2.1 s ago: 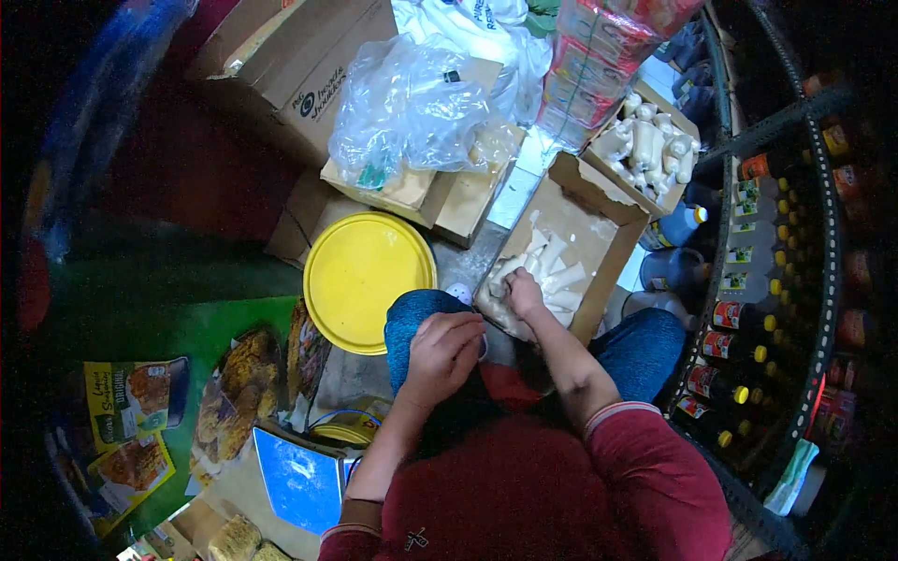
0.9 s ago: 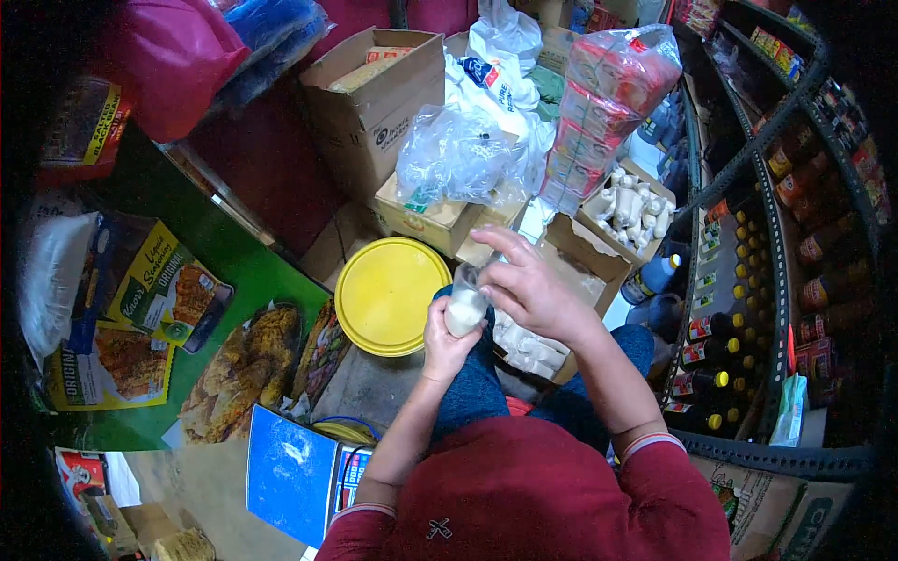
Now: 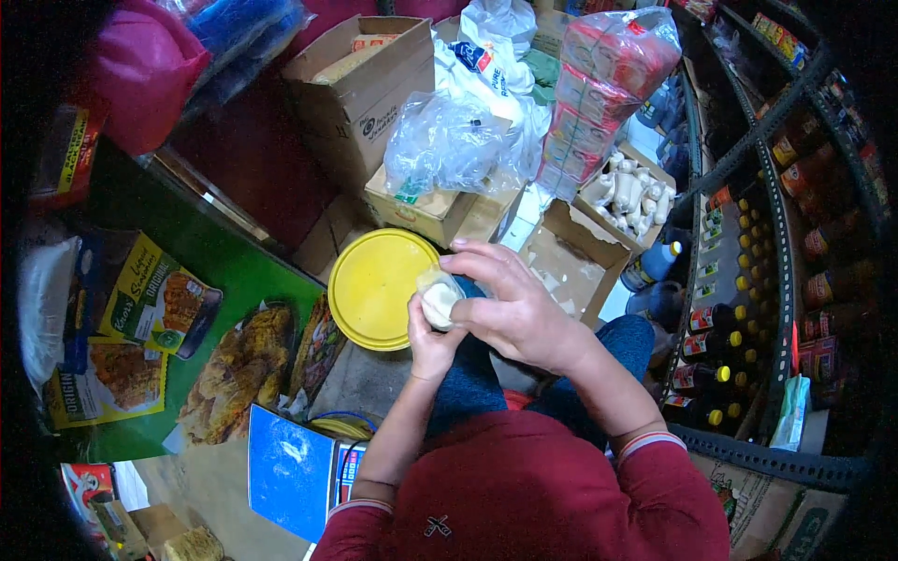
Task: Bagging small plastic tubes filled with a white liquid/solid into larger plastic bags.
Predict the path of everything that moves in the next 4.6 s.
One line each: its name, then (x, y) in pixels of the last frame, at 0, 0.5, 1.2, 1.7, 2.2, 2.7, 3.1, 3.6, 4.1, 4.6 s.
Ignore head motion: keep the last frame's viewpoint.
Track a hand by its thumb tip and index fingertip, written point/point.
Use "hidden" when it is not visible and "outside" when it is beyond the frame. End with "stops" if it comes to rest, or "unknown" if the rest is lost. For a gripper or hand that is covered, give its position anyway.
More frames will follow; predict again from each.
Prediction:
small clear plastic bag of white powder: (441, 302) (441, 308) (443, 305) (452, 326) (449, 324) (445, 317) (448, 318) (450, 330) (450, 328) (452, 342)
left hand: (474, 317)/(435, 285) (470, 319)/(436, 287) (445, 281)/(446, 290) (444, 304)/(448, 310) (451, 300)/(449, 300) (467, 327)/(449, 292) (458, 356)/(441, 306) (459, 334)/(467, 297) (447, 305)/(461, 298) (461, 313)/(468, 303)
right hand: (468, 324)/(463, 311) (445, 311)/(434, 279) (449, 321)/(449, 270) (435, 345)/(443, 308) (444, 339)/(444, 294) (438, 299)/(436, 293) (452, 283)/(447, 275) (448, 315)/(442, 309) (455, 278)/(451, 280) (449, 303)/(444, 294)

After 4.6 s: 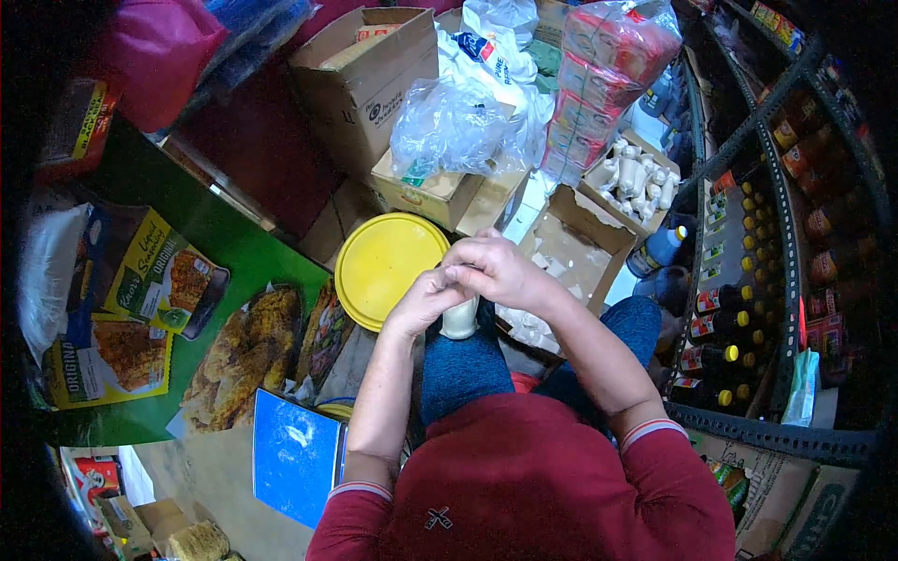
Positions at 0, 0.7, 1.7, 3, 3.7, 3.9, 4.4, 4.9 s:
small clear plastic bag of white powder: (459, 316) (461, 318) (468, 292) (455, 291) (476, 307) (465, 301) (556, 348) (456, 294)
left hand: (468, 288)/(475, 278) (463, 296)/(475, 294) (473, 271)/(476, 264) (416, 264)/(431, 265) (480, 305)/(481, 300) (478, 296)/(476, 286) (492, 328)/(501, 311) (456, 297)/(458, 288)
right hand: (455, 274)/(451, 267) (460, 279)/(457, 276) (488, 230)/(480, 231) (493, 306)/(483, 276) (515, 299)/(514, 291) (521, 289)/(518, 281) (505, 299)/(495, 280) (466, 287)/(467, 290)

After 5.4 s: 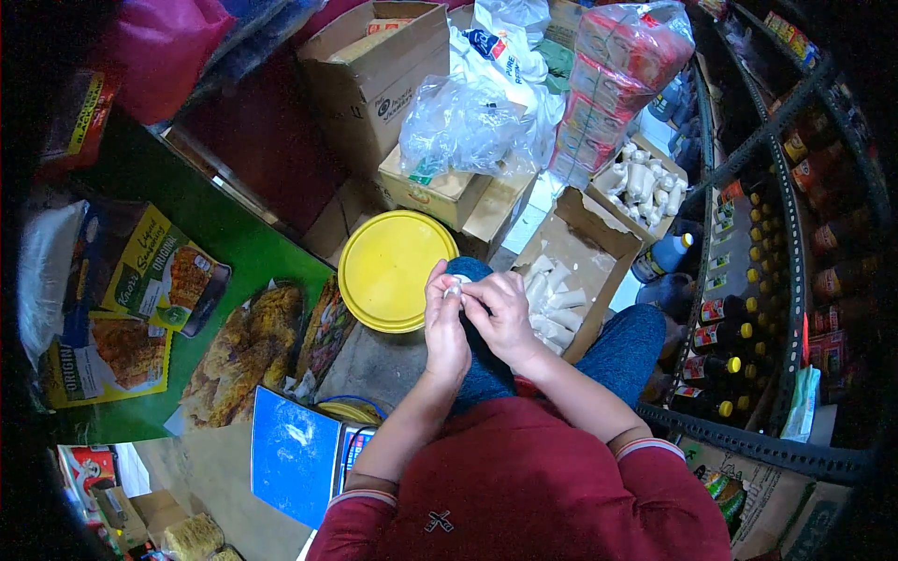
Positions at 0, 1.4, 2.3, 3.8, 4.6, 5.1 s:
small clear plastic bag of white powder: (457, 288) (457, 295) (463, 293) (658, 178) stops
left hand: (454, 288)/(456, 275) (453, 278)/(458, 279) (470, 291)/(464, 265) (476, 297)/(473, 282) (471, 310)/(472, 290) (469, 316)/(470, 297)
right hand: (466, 297)/(466, 289) (468, 289)/(468, 278) (499, 269)/(501, 263) (622, 247)/(645, 250) (521, 283)/(520, 276) (519, 289)/(518, 281)

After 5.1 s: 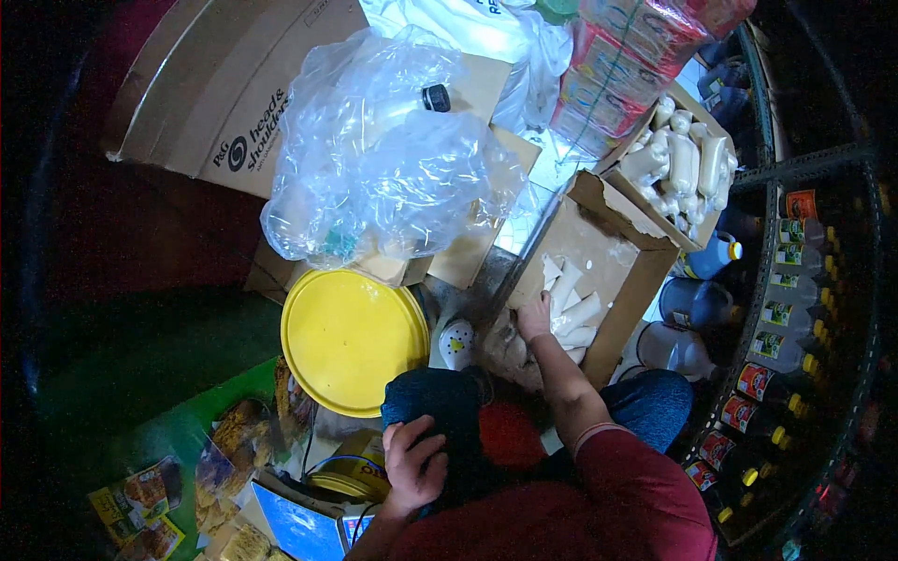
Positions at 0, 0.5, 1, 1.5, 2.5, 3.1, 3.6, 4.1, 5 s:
small clear plastic bag of white powder: hidden (520, 345) (552, 350) (424, 528) (428, 455) (417, 449) (432, 455) (426, 490) (413, 493)
left hand: (440, 455)/(438, 440) (442, 457)/(442, 441) (457, 443)/(443, 424) (468, 506)/(433, 462) (455, 476)/(436, 445) (448, 467)/(429, 440) (458, 475)/(436, 443) (457, 474)/(435, 440) (447, 473)/(421, 432)
right hand: (516, 306)/(515, 294) (523, 292)/(525, 281) (574, 310)/(579, 307) outside (440, 553)/(423, 555) outside (464, 542)/(431, 549) (455, 527)/(443, 532) (432, 553)/(412, 528)

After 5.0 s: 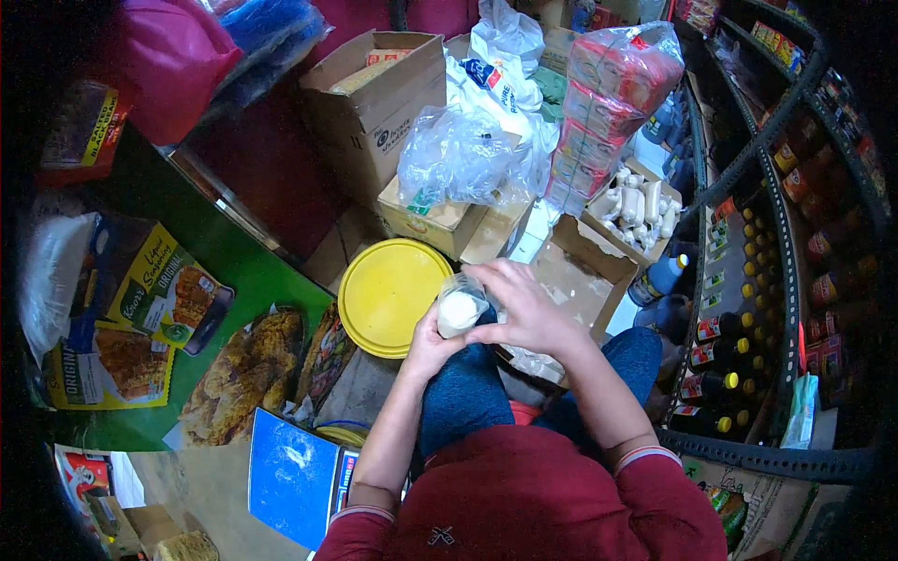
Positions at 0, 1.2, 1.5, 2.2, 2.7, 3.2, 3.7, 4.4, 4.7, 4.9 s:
small clear plastic bag of white powder: (457, 311) (473, 337) (476, 338) (468, 352) (451, 327) (456, 309) (461, 334) (458, 350) stops
left hand: (474, 335)/(461, 298) (473, 316)/(472, 328) (481, 330)/(476, 331) (476, 336)/(466, 309) (473, 362)/(454, 314) (468, 360)/(443, 306) (461, 345)/(459, 294) (462, 327)/(472, 323) (472, 334)/(479, 325) (476, 332)/(477, 321)
right hand: (473, 328)/(470, 275) (447, 363)/(467, 318) (446, 364)/(464, 326) (467, 334)/(462, 325) (451, 309)/(454, 298) (472, 256)/(474, 243) (458, 314)/(457, 306) (464, 315)/(460, 312) (479, 290)/(472, 293) (465, 309)/(455, 303)

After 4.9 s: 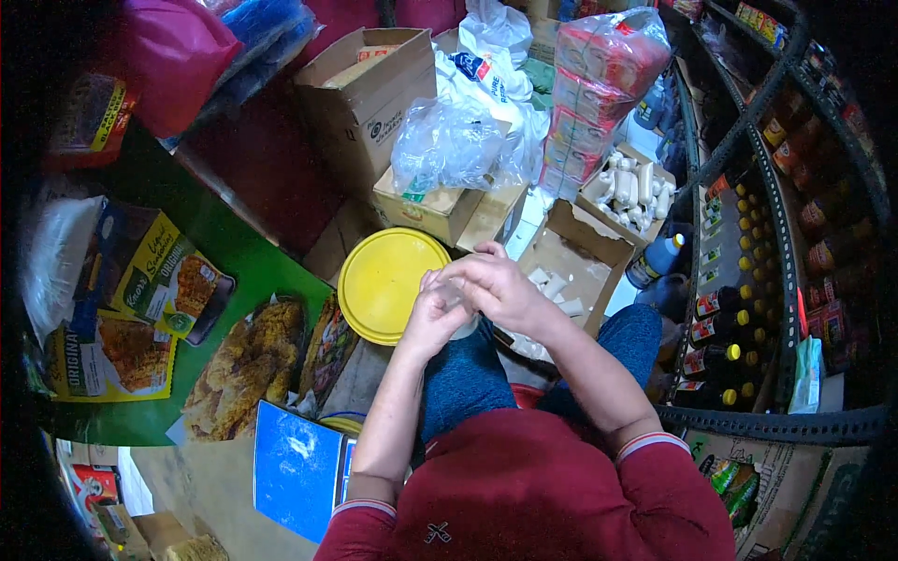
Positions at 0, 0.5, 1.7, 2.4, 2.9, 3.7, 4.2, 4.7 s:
small clear plastic bag of white powder: (463, 321) (469, 308) (471, 303) (493, 335) (482, 299) (465, 290) (452, 286) (456, 297)
left hand: (474, 306)/(475, 296) (471, 291)/(478, 292) (414, 265)/(431, 273) (496, 338)/(496, 329) (493, 297)/(489, 288) (463, 284)/(466, 278) (447, 282)/(447, 271) (450, 295)/(453, 293)
right hand: (461, 280)/(452, 275) (488, 248)/(481, 253) (514, 309)/(489, 296) (511, 339)/(512, 354) (536, 301)/(530, 295) (481, 287)/(481, 284) (462, 292)/(459, 281) (463, 297)/(468, 292)

